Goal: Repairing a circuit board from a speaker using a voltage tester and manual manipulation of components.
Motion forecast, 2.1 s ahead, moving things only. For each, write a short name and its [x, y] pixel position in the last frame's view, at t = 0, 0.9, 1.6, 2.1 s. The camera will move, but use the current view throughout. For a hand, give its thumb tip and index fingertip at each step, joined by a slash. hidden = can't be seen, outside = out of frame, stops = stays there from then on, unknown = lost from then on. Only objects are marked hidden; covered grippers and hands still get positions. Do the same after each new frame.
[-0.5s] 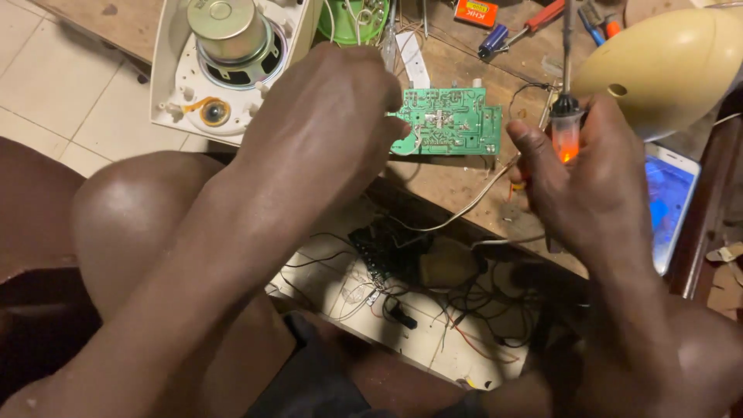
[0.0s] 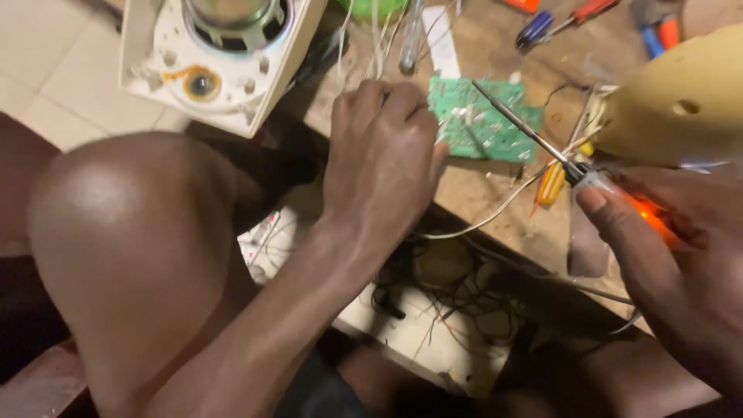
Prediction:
soldering iron with glowing orange handle: [586, 182] [572, 203] [576, 202] [578, 204]
left hand: [445, 144]/[429, 134] [440, 139]/[432, 153] [431, 133]/[427, 158] [412, 133]/[422, 166]
right hand: [585, 186]/[605, 278] [579, 216]/[578, 203] [584, 224]/[592, 201] [580, 228]/[601, 197]

